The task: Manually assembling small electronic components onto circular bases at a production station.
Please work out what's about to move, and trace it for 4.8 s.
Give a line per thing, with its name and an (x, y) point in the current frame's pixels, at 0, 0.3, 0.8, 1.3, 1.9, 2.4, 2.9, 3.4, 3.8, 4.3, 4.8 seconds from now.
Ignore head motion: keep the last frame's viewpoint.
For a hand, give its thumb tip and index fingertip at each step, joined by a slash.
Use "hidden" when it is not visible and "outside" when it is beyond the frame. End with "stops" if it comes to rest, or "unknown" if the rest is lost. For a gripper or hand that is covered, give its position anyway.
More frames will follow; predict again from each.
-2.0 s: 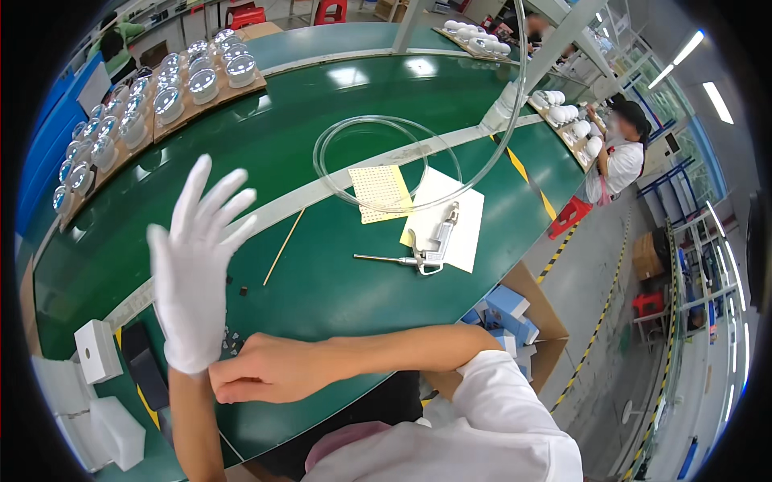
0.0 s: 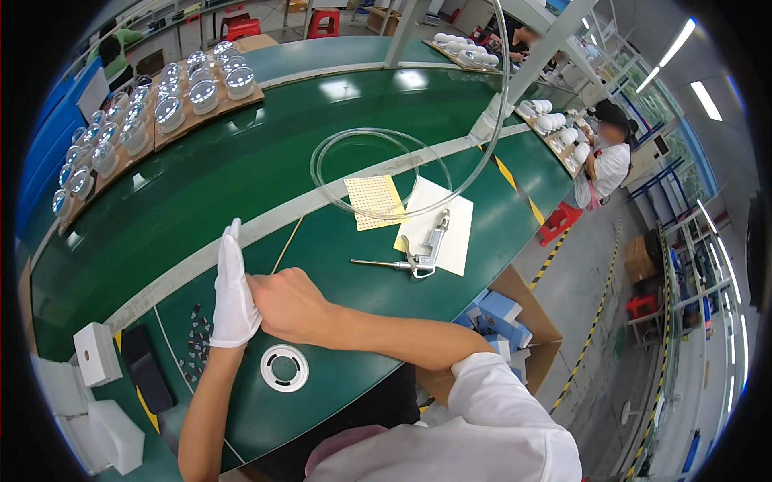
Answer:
thin wooden stick: (286, 247) (286, 247) (286, 247) (286, 247) (283, 252) (281, 258) (223, 235) (223, 235) (223, 235) (191, 218) (215, 222)
left hand: (247, 261)/(234, 226) (239, 250)/(215, 204) (254, 248)/(259, 213) (244, 267)/(230, 237) (291, 270)/(275, 249) (215, 250)/(209, 230) (167, 312)/(162, 296) (254, 328)/(243, 313) (247, 336)/(245, 318) (165, 285)/(171, 285) (158, 287)/(176, 303)
right hand: (263, 308)/(254, 289) (271, 327)/(269, 321) (257, 346)/(259, 340) (246, 332)/(251, 313) (274, 389)/(280, 392) (269, 265)/(275, 272) (279, 242)/(270, 234) (246, 288)/(227, 292) (244, 282)/(221, 300) (212, 213)/(210, 202) (247, 242)/(237, 244)

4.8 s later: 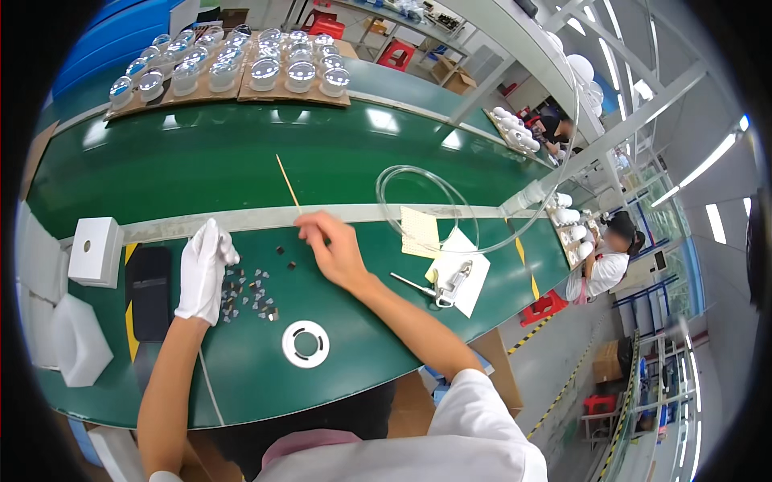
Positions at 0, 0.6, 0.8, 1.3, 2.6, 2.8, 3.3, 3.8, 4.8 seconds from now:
thin wooden stick: (291, 189) (318, 288) (317, 291) (314, 296) stops
left hand: (212, 219)/(221, 243) (252, 246)/(249, 262) (258, 251)/(255, 263) (279, 279)/(269, 285) (277, 282)/(272, 276) (277, 281)/(271, 276) (275, 279)/(270, 274) (273, 277)/(254, 279) (281, 272)/(250, 281)
right hand: (312, 220)/(302, 217) (296, 293)/(300, 290) (294, 289)/(301, 286) (283, 292)/(289, 292) (286, 281)/(289, 281) (287, 284)/(291, 284) (287, 282)/(288, 280) (287, 282)/(284, 282) (298, 278)/(294, 282)

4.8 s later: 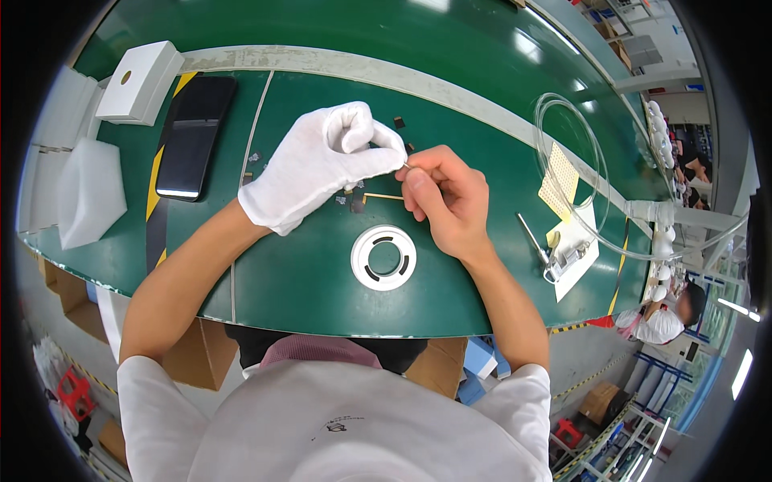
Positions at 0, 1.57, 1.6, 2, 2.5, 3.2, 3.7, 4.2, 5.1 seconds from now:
small metal pin: (407, 165) (402, 166) (402, 166) hidden hidden (382, 167) hidden hidden hidden
left hand: (394, 156)/(343, 152) (390, 156)/(382, 150) (390, 157)/(382, 151) (395, 177)/(384, 166) (368, 167)/(365, 160) (366, 166)/(371, 158) (379, 165)/(388, 155) (391, 165)/(390, 163) (386, 129)/(389, 136)
right hand: (413, 172)/(404, 175) (408, 174)/(402, 174) (408, 173)/(401, 174) (410, 169)/(400, 163) (390, 174)/(387, 171) (379, 180)/(392, 179) (387, 174)/(390, 169) (408, 171)/(396, 179) (444, 136)/(445, 127)

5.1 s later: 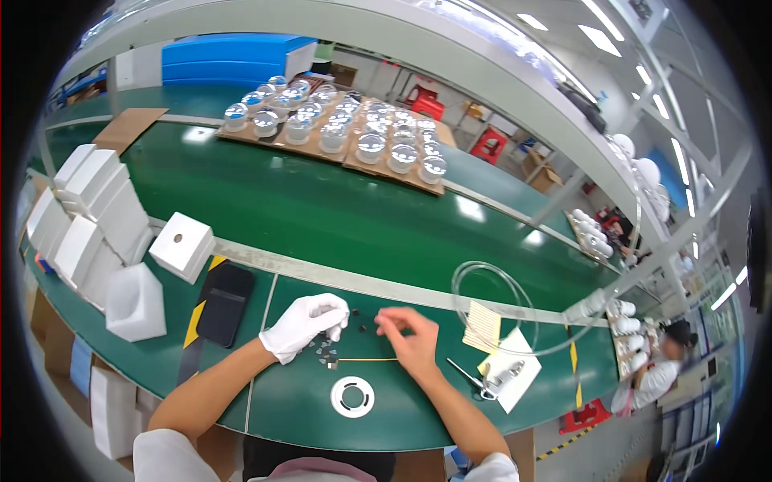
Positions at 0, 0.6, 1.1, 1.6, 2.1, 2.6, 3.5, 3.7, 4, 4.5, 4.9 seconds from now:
thin wooden stick: (373, 359) (373, 359) (373, 359) (373, 359) (373, 359) (373, 359) (404, 354) (412, 352) (425, 349) (364, 346) (364, 368)
left hand: (346, 317)/(349, 321) (343, 309)/(349, 311) (348, 320)/(350, 320) (351, 346)/(350, 348) (353, 350)/(355, 340) (323, 362)/(328, 354) (366, 353)/(374, 338) (373, 355)/(377, 339) (391, 365)/(399, 344) (376, 340)/(384, 347) (381, 361)/(378, 375)
right hand: (382, 318)/(383, 312) (565, 145)/(569, 141) (431, 279)/(428, 268) (360, 353)/(361, 341) (400, 323)/(402, 317) (401, 335)/(400, 325) (399, 358)/(399, 352) (401, 355)/(401, 349) (426, 350)/(422, 344) (402, 348)/(394, 342) (403, 349)/(398, 340)

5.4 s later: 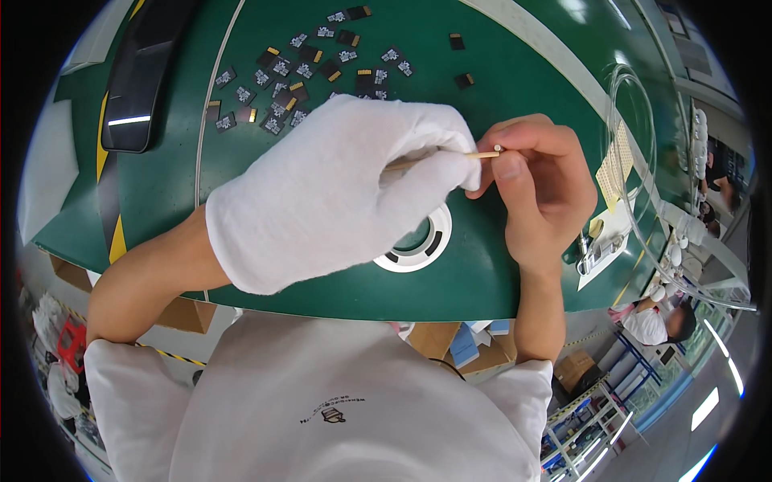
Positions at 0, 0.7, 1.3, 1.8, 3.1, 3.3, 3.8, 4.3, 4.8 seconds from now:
thin wooden stick: (408, 164) (402, 172) (405, 184) hidden hidden hidden hidden (423, 198) (415, 190)
small metal pin: (498, 148) hidden hidden (489, 195) hidden hidden hidden hidden hidden
left hand: (445, 168)/(443, 187) (447, 184)/(435, 184) (447, 203)/(440, 206) (442, 199)/(443, 182) (480, 212)/(470, 206) (463, 207)/(464, 204) (468, 176)/(465, 177) (475, 161)/(455, 181) (469, 134)/(458, 165)
right hand: (501, 156)/(499, 135) (472, 175)/(482, 163) (477, 198)/(490, 176) (480, 203)/(482, 174) (487, 207)/(503, 185) (466, 211)/(491, 181) (465, 196)/(492, 183) (478, 192)/(487, 169) (464, 182)/(487, 170)

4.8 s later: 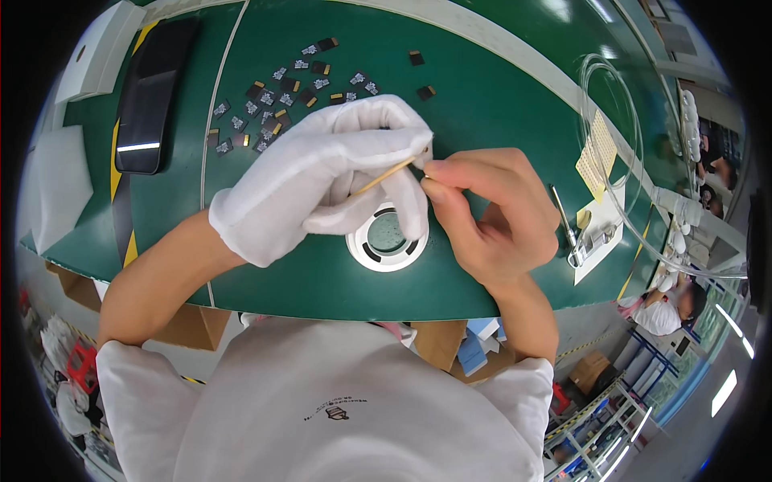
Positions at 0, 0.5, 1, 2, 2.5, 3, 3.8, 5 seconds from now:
thin wooden stick: (368, 186) hidden hidden hidden (405, 180) (410, 174) hidden (407, 171)
small metal pin: hidden (435, 150) (432, 151) (447, 153) (454, 155) (461, 149) (451, 161) (520, 160)
left hand: (415, 132)/(410, 162) (416, 125)/(416, 147) (418, 125)/(418, 151) (425, 137)/(419, 165) (422, 136)/(425, 168) (423, 145)/(429, 167) (421, 155)/(419, 177) (427, 166)/(431, 180)
right hand: (424, 179)/(438, 163) (430, 159)/(444, 142) (426, 157)/(442, 140) (432, 163)/(438, 132) (462, 155)/(450, 141) (479, 142)/(457, 136) (461, 158)/(444, 151) (527, 133)/(517, 161)

